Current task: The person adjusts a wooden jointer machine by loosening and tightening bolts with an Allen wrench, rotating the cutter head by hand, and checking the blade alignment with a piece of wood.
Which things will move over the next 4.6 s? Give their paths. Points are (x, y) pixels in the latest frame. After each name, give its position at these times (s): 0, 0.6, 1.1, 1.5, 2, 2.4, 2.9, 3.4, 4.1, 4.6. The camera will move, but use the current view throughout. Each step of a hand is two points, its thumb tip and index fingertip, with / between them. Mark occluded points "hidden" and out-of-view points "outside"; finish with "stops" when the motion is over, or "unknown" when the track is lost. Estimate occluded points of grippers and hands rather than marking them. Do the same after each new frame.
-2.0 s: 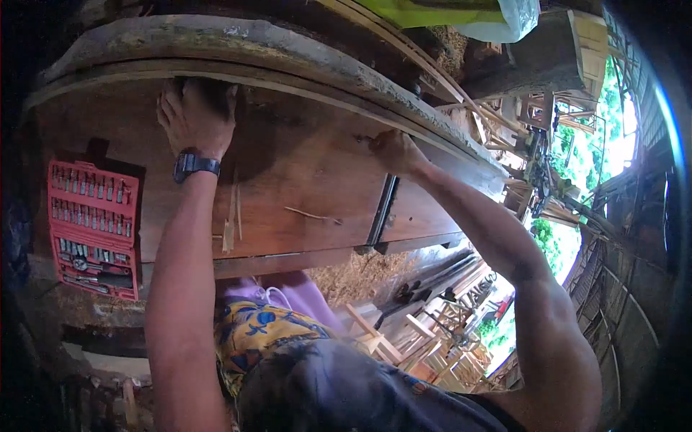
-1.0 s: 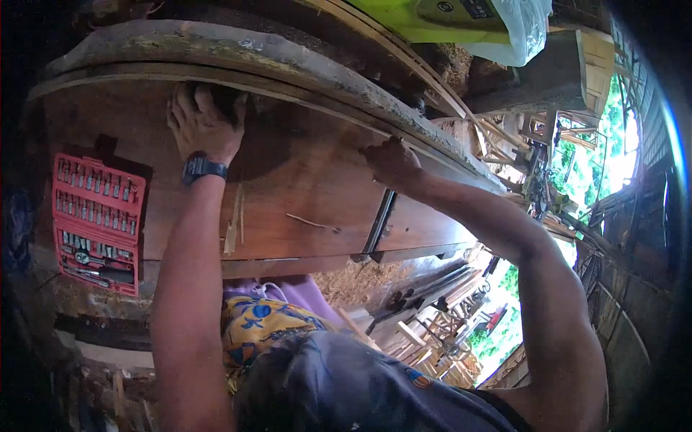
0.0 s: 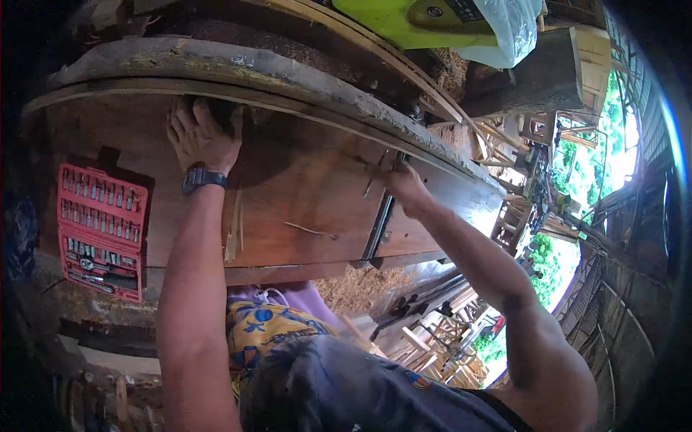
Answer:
metal T-handle Allen wrench: (375, 172) (363, 166) (362, 163) (363, 160) (369, 174) (366, 171) (361, 159) (364, 170) stops
right hand: (370, 166)/(370, 157) (364, 181)/(360, 167) (360, 178)/(356, 169) (353, 167)/(351, 161) (376, 187)/(383, 179) (371, 188)/(378, 172) (353, 161)/(348, 165) (369, 177)/(373, 168) (369, 180)/(367, 167) (358, 171)/(351, 161)

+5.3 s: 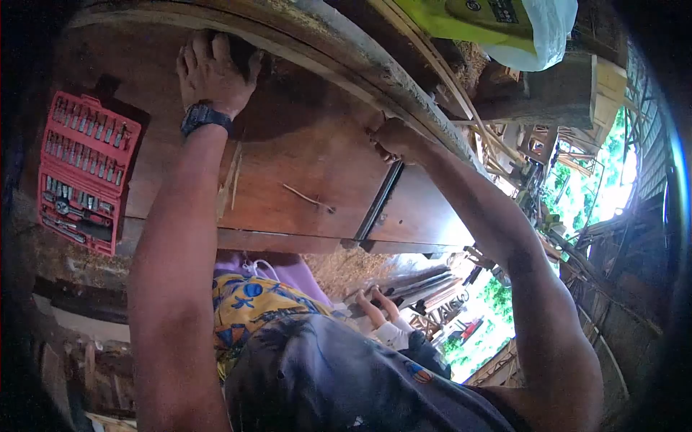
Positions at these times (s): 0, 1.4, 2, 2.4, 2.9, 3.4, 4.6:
right hand: (368, 130)/(370, 139) (377, 143)/(372, 128) (373, 149)/(378, 135) (372, 143)/(373, 126) (366, 145)/(366, 132) (375, 151)/(371, 131) (364, 137)/(367, 126)

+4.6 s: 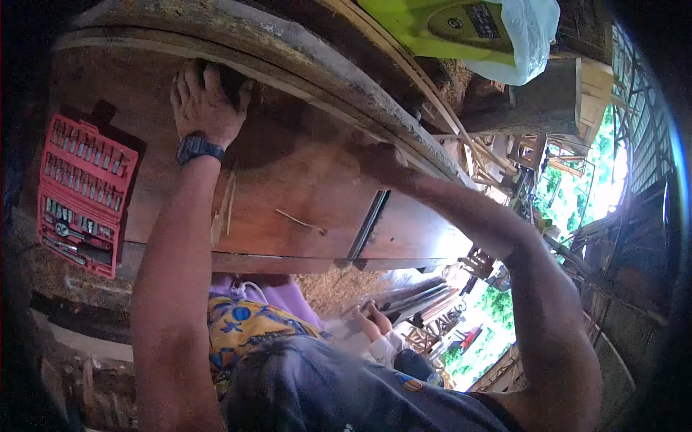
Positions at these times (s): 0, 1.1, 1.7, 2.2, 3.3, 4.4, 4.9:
metal T-handle Allen wrench: (358, 162) (366, 180) (359, 161) (364, 161) (364, 180) (365, 167) (366, 182)
left hand: (246, 83)/(210, 63) (244, 82)/(210, 62) (242, 81)/(208, 60) (245, 81)/(210, 60) (289, 91)/(210, 59) stops
right hand: (352, 160)/(355, 148) (362, 155)/(349, 136) (363, 164)/(354, 150) (353, 162)/(350, 143) (362, 172)/(360, 155) (367, 166)/(361, 151) (360, 161)/(355, 147)

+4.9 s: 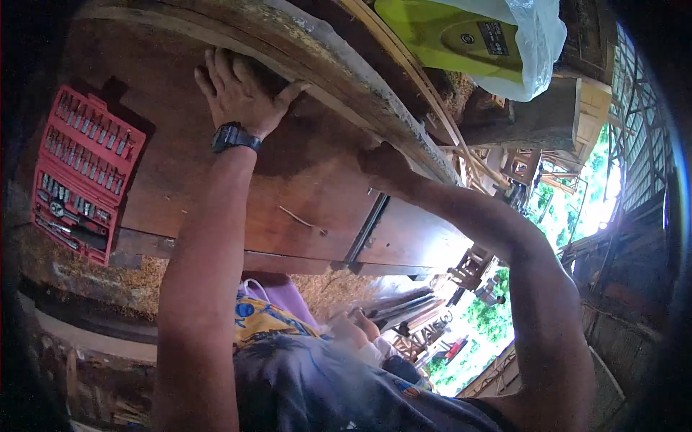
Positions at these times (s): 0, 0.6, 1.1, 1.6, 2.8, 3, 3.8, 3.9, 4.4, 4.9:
metal T-handle Allen wrench: (370, 186) (367, 160) (371, 181) (368, 183) (369, 156) (367, 158) (364, 181) (369, 184) (367, 173) (358, 161)
right hand: (365, 165)/(361, 150) (370, 167)/(369, 152) (370, 173)/(363, 153) (364, 164)/(355, 142) (356, 163)/(355, 141) (364, 171)/(364, 152) (360, 166)/(358, 152) (361, 166)/(359, 153) (353, 170)/(352, 153) (355, 148)/(361, 152)

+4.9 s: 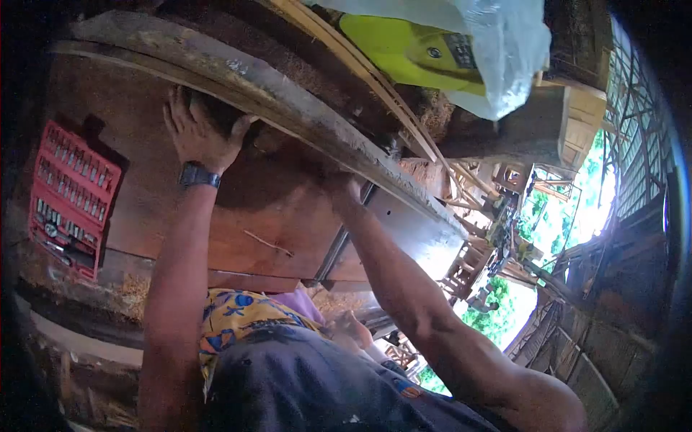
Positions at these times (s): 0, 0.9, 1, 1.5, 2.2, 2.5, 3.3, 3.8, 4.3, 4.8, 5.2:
metal T-handle Allen wrench: (324, 184) (330, 194) (331, 194) (328, 205) (324, 190) (320, 179) (327, 197) (332, 209) (330, 210) (321, 203) (343, 178)
right hand: (320, 171)/(329, 174) (327, 192)/(334, 177) (329, 190)/(334, 172) (318, 185)/(314, 163) (308, 195)/(309, 175) (312, 185)/(326, 170) (317, 196)/(323, 167) (318, 195)/(317, 170) (319, 194)/(314, 176) (319, 189)/(320, 172) (332, 194)/(340, 189)

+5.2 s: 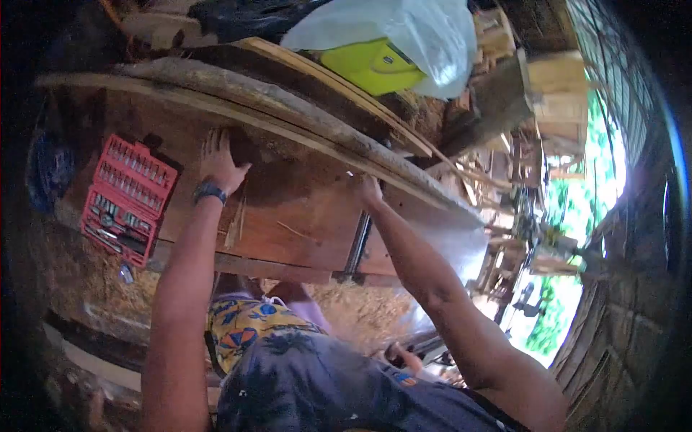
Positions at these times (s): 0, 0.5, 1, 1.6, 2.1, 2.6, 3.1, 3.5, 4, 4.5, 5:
metal T-handle Allen wrench: (351, 175) (330, 321) (331, 316) (306, 273) (313, 273) (362, 308) (386, 275) stops
long light wooden strip: (232, 113) (232, 113) (232, 113) (334, 114) (355, 115) (360, 120) (360, 122) (358, 117) (357, 112) (354, 120) (352, 126)
left hand: (247, 163)/(224, 134) (299, 197)/(298, 171) (330, 166)/(337, 145) (347, 158)/(343, 136) (344, 161)/(352, 136) (343, 158)/(352, 134) (343, 162)/(351, 138) (343, 160)/(350, 136) (342, 158)/(350, 134) (342, 165)/(352, 142) (339, 175)/(347, 151)
right hand: (345, 191)/(352, 187) (328, 323)/(328, 320) (331, 316)/(330, 309) (306, 271)/(304, 268) (315, 274)/(319, 268) (362, 296)/(368, 292) (344, 282)/(362, 276) (326, 276)/(344, 270) stops

